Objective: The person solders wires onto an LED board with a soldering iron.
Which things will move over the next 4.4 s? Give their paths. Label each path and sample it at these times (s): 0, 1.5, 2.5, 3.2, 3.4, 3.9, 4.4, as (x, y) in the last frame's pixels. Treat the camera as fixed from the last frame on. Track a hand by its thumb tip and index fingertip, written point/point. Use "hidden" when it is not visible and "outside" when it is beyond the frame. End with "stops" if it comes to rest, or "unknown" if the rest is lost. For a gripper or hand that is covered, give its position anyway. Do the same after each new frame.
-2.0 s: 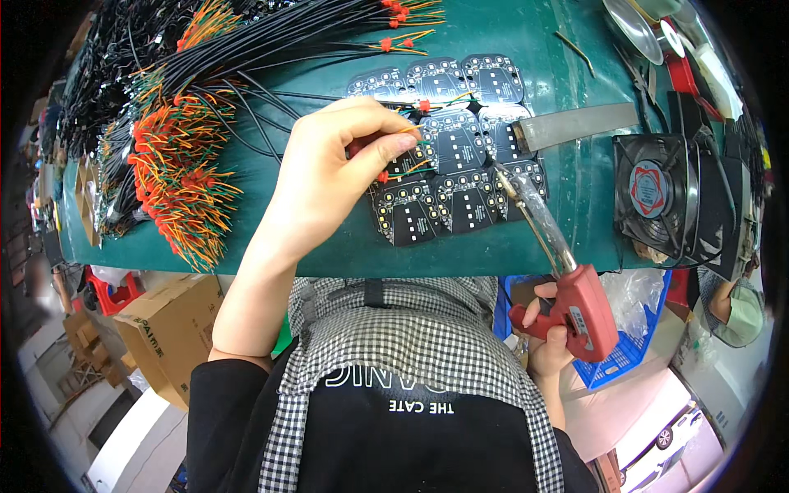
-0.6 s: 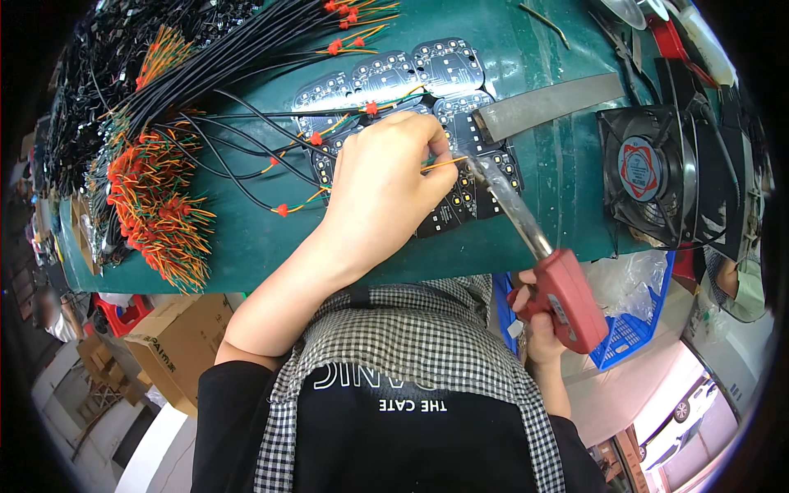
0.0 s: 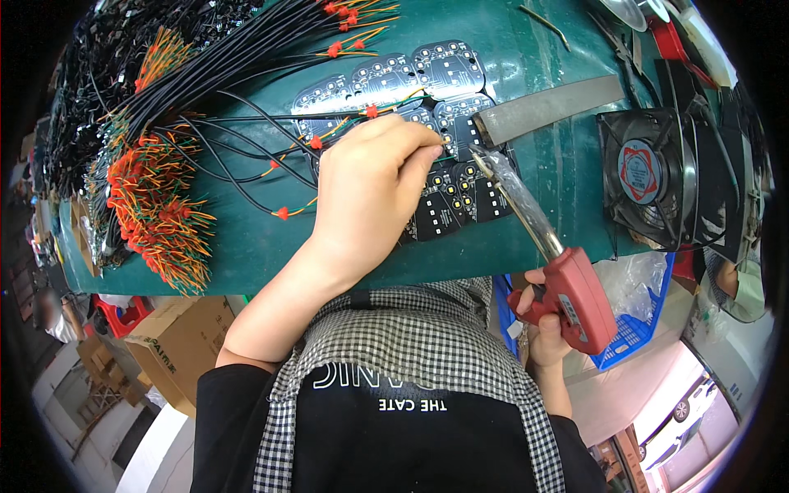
red soldering gun: (568, 276) (584, 269) (522, 317) (520, 317) (516, 316) (514, 320) (510, 315)
black cable with red grommet: (291, 136) (332, 165) stops
black cable with red grommet: hidden (356, 45) (241, 222) (254, 230) stops
left hand: (432, 152)/(430, 149) (349, 45)/(349, 36) (337, 256)/(330, 252) (348, 252)/(339, 251) stops
right hand: (544, 325)/(547, 258) (564, 314)/(567, 254) (501, 367)/(499, 302) (487, 364)/(503, 310) (481, 363)/(501, 308) (475, 369)/(497, 309) (478, 362)/(500, 305)

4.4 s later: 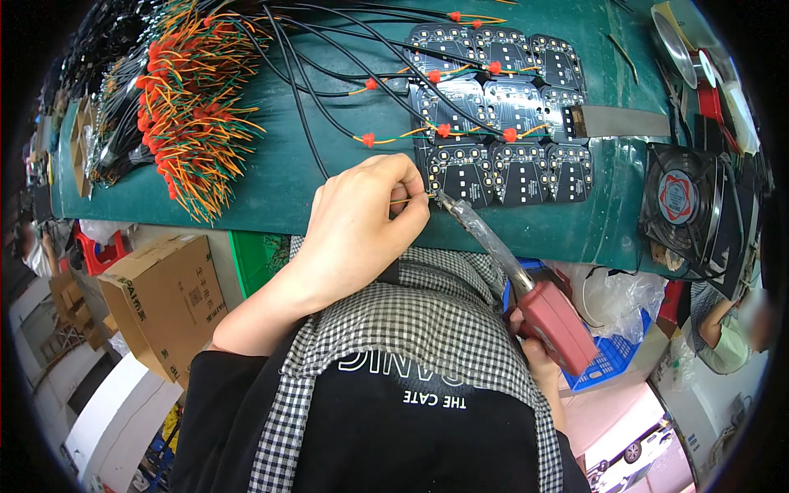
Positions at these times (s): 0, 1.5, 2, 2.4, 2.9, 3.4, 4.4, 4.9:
red soldering gun: (541, 306) (555, 311) (539, 308) (537, 308) (581, 303) (587, 301) (583, 313) (570, 314)
black cable with red grommet: (314, 152) (317, 144) (325, 158) (325, 158) (339, 160) stops
black cable with red grommet: hidden hidden hidden hidden hidden (453, 19) (368, 149) (368, 148)
left hand: (411, 202)/(404, 195) (413, 225)/(411, 218) (417, 213)/(416, 209) (416, 214)/(415, 209) (433, 160)/(422, 155) (462, 19)/(455, 6) (478, 207)/(483, 196) (478, 203)/(473, 198)
right hand: (506, 348)/(530, 296) (532, 352)/(533, 291) (512, 350)/(528, 298) (506, 350)/(520, 299) (558, 349)/(550, 288) (569, 349)/(565, 285) (563, 359)/(554, 300) (543, 356)/(552, 293)

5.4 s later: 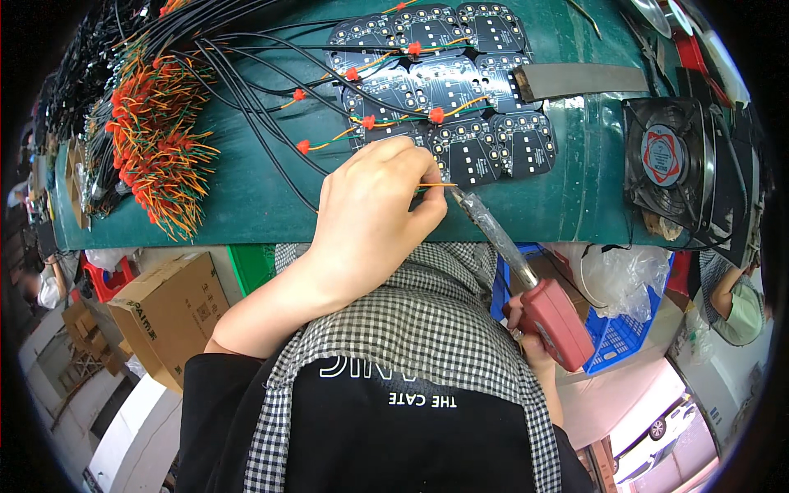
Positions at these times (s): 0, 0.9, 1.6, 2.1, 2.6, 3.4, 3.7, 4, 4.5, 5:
red soldering gun: (544, 303) (562, 296) (550, 299) (594, 275) (597, 281) (585, 300) (578, 300) (579, 301) (576, 299) (591, 299)
black cable with red grommet: (300, 153) (293, 148) (296, 148) (324, 160) stops
black cable with red grommet: hidden hidden hidden hidden outside (346, 128) stops
left hand: (427, 191)/(420, 186) (419, 187)/(417, 181) (414, 185)/(414, 179) (408, 54)/(405, 39) outside (483, 174)/(481, 167) stops
right hand: (502, 343)/(527, 286) (535, 340)/(540, 279) (514, 336)/(530, 286) (574, 322)/(566, 261) (580, 328)/(578, 263) (565, 344)/(558, 284) (554, 344)/(557, 280) (556, 342)/(555, 283) (552, 340)/(557, 279) (566, 350)/(567, 282)

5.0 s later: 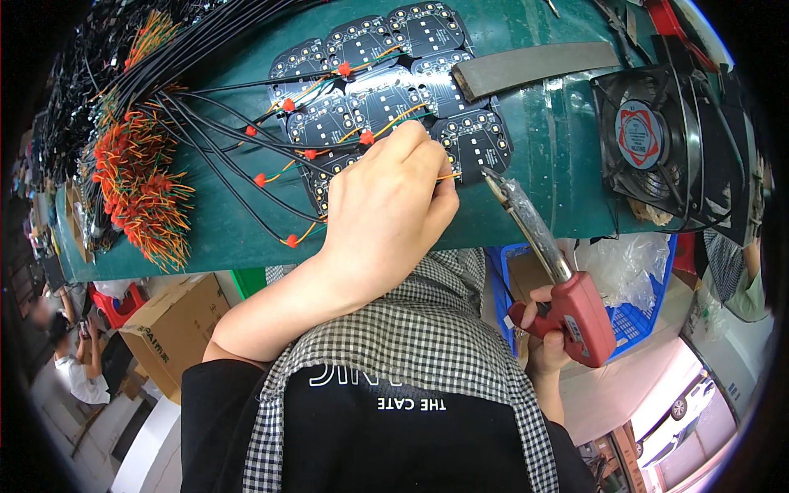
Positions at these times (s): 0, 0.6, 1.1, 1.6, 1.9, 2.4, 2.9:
red soldering gun: (574, 298) (577, 292) (567, 292) (558, 293) (586, 292) (602, 282) (611, 91)
black cable with red grommet: (296, 157) (293, 158) (292, 155) (292, 155) (292, 154) (268, 144) (268, 144)
left hand: (439, 183)/(429, 178) (434, 172)/(434, 163) (437, 180)/(421, 176) (436, 182)/(419, 177) (434, 183)/(419, 178) (374, 258)/(415, 155) (295, 213)/(289, 74)
right hand: (548, 354)/(549, 282) (549, 351)/(548, 279) (540, 346)/(547, 269) (530, 343)/(544, 276) (565, 344)/(560, 273) (589, 330)/(591, 260) (641, 142)/(592, 79)

